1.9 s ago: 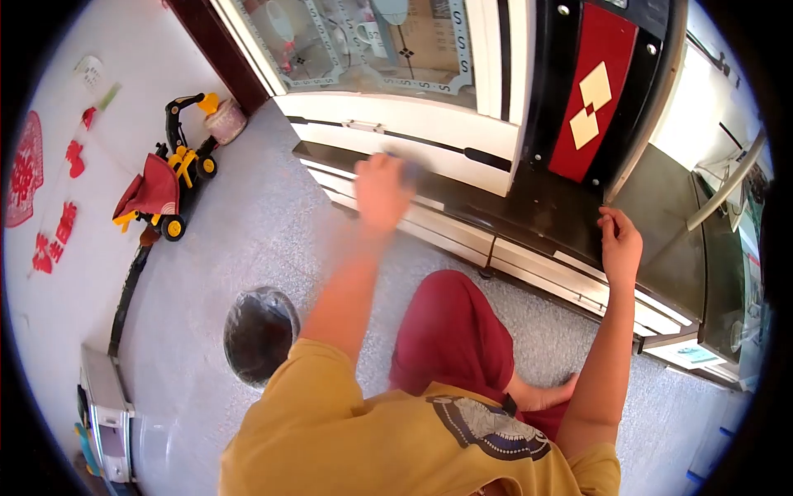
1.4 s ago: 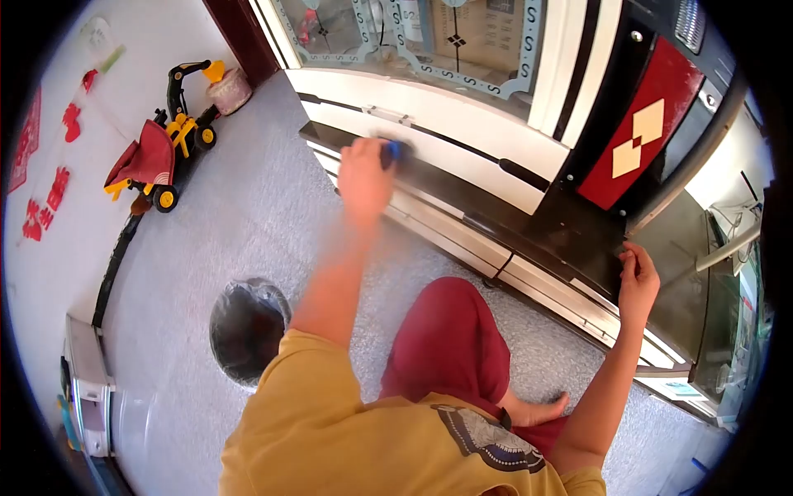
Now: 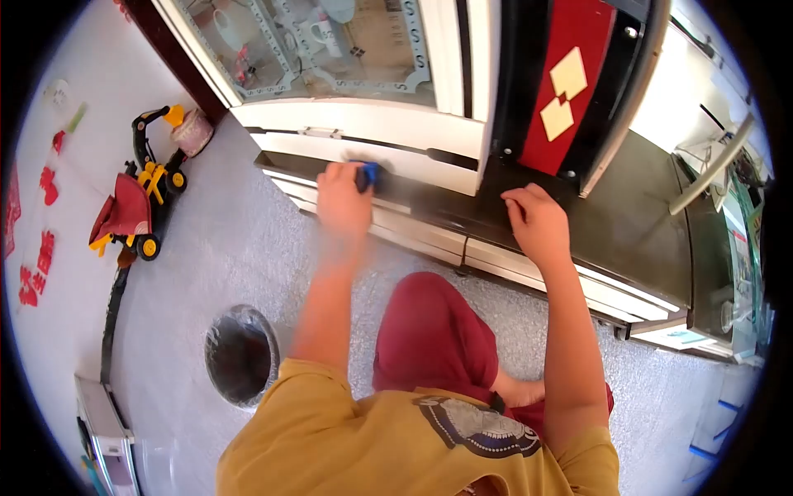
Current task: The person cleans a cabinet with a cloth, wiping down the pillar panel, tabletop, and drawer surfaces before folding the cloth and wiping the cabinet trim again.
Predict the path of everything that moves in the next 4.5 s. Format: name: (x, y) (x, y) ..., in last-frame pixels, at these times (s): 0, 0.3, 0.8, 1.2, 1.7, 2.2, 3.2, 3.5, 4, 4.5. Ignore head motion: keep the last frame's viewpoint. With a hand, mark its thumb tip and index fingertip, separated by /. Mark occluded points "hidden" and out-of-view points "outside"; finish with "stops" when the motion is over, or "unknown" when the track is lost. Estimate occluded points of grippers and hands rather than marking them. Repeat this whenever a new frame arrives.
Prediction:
blue cleaning cloth: (367, 176) (293, 156) (310, 161) (465, 206) (320, 163) (285, 155) (353, 172) (285, 153) (304, 160) (498, 222)
left hand: (367, 186)/(361, 166) (291, 164)/(282, 153) (307, 173)/(299, 159) (456, 226)/(451, 202) (315, 174)/(310, 159) (280, 164)/(271, 154) (353, 183)/(347, 165) (283, 162)/(275, 154) (302, 172)/(293, 158) (483, 240)/(493, 213)

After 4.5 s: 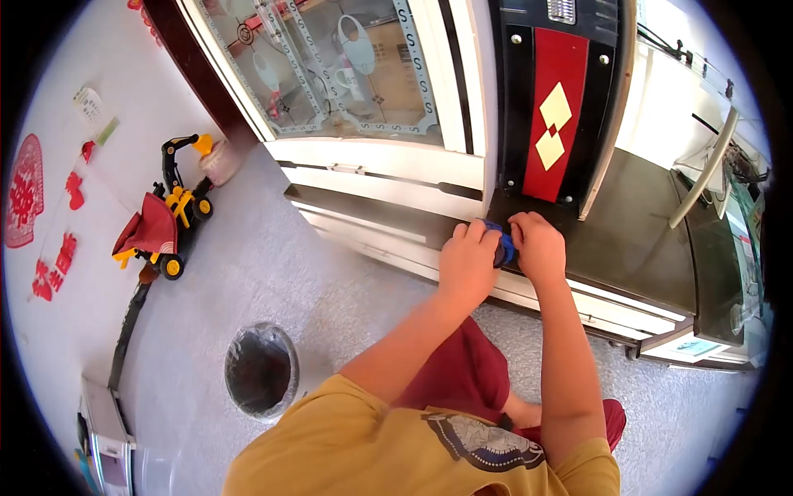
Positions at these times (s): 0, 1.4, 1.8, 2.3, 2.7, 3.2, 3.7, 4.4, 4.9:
blue cleaning cloth: (502, 246) (388, 208) (449, 196) (331, 146) (276, 139) (350, 140) (439, 162) (290, 138) (289, 140)
left hand: (489, 262)/(497, 237) (387, 225)/(384, 207) (443, 222)/(441, 187) (334, 154)/(323, 138) (276, 146)/(267, 139) (352, 149)/(346, 135) (429, 173)/(431, 146) (290, 145)/(281, 134) (292, 147)/(284, 140)

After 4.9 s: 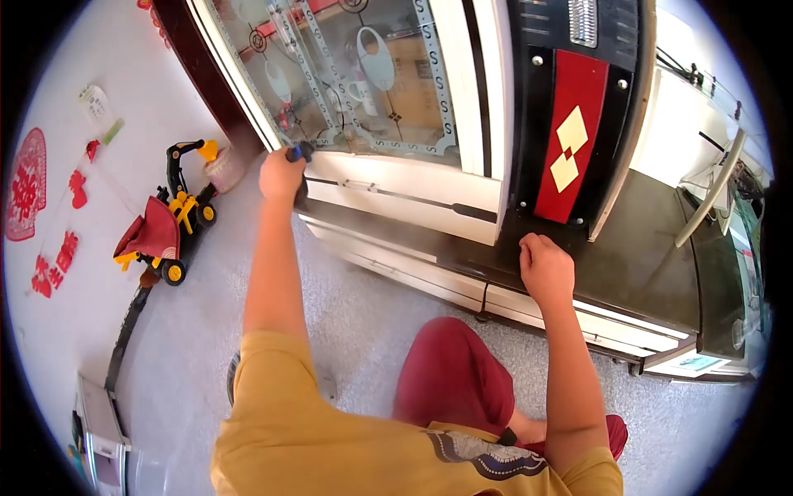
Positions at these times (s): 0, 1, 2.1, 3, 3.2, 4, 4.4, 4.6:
blue cleaning cloth: (299, 153) (482, 217) (488, 134) outside outside (491, 92) outside (469, 9)
left hand: (302, 160)/(294, 153) (466, 230)/(481, 209) (469, 148)/(482, 120) outside (444, 7)/outside (466, 105)/(475, 69) outside (452, 27)/outside

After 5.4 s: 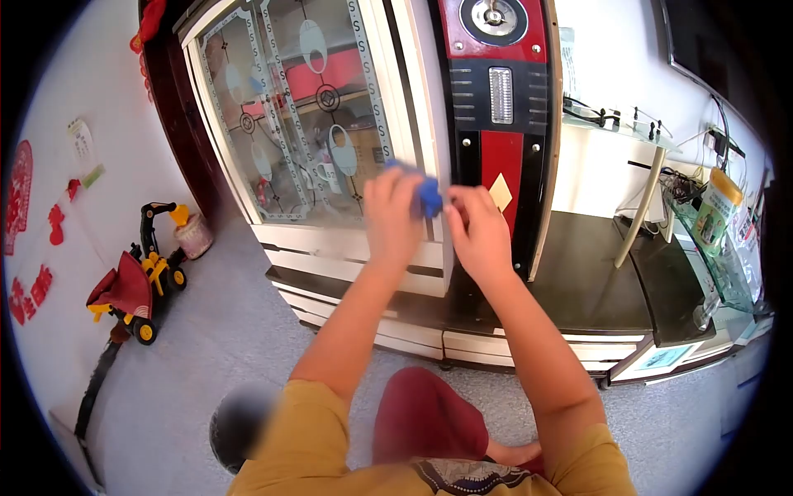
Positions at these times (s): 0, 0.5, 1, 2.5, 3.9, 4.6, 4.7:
blue cleaning cloth: (424, 195) (396, 108) (419, 220) (420, 227) (423, 229) (412, 159) (413, 179)
left hand: (407, 202)/(417, 180) (413, 146)/(396, 102) (412, 251)/(421, 221) (410, 254)/(423, 230) (413, 258)/(430, 234) (398, 188)/(406, 157) (398, 207)/(400, 174)
right hand: (450, 210)/(452, 195) (418, 127)/(415, 111) (437, 238)/(437, 225) (439, 246)/(434, 232) (445, 249)/(439, 236) (431, 175)/(436, 156) (437, 182)/(444, 166)

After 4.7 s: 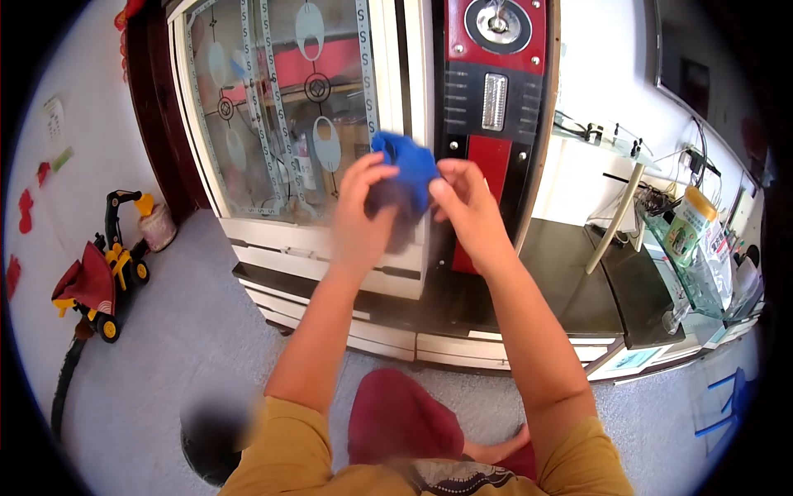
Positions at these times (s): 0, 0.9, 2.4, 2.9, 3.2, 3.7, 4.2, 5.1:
blue cleaning cloth: (404, 180) (470, 301) (559, 316) (539, 314) (536, 312) (523, 320) (512, 334) (418, 170)
left hand: (385, 207)/(392, 173) (408, 317)/(431, 283) (497, 317)/(498, 305) (515, 295)/(512, 293) (519, 299)/(512, 293) (500, 286)/(496, 297) (512, 328)/(508, 312) (394, 180)/(389, 152)
right hand: (430, 184)/(434, 168) (524, 232)/(511, 234) (650, 238)/(641, 239) (569, 278)/(565, 280) (564, 282)/(572, 275) (540, 319)/(543, 302) (510, 334)/(521, 316) (421, 183)/(437, 152)

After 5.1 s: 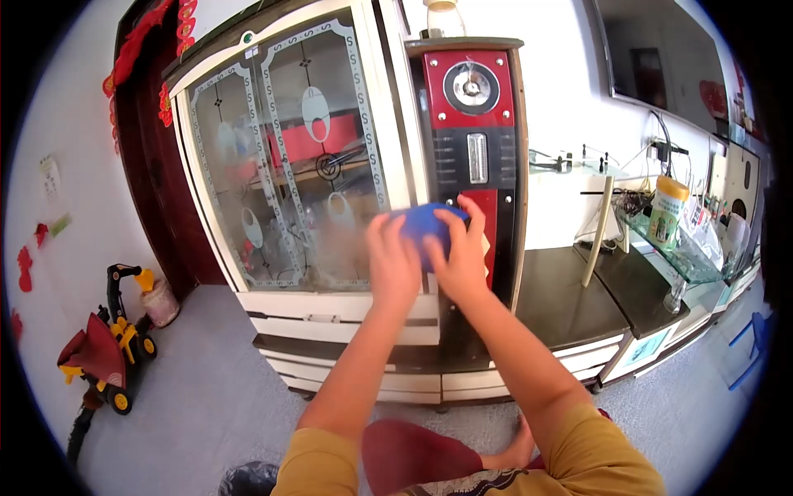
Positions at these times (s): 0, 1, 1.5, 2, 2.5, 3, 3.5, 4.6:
blue cleaning cloth: (426, 229) (402, 117) (414, 198) (422, 224) (422, 223) (422, 223) (419, 210) (411, 179)
left hand: (406, 241)/(400, 218) (387, 122)/(379, 93) (398, 207)/(385, 180) (403, 234)/(397, 204) (405, 234)/(396, 204) unknown
right hand: (430, 240)/(440, 212) (408, 124)/(418, 97) (421, 207)/(432, 178) (427, 231)/(437, 203) (427, 232)/(436, 202) (426, 234)/(437, 205) (423, 213)/(434, 187) (416, 179)/(427, 155)

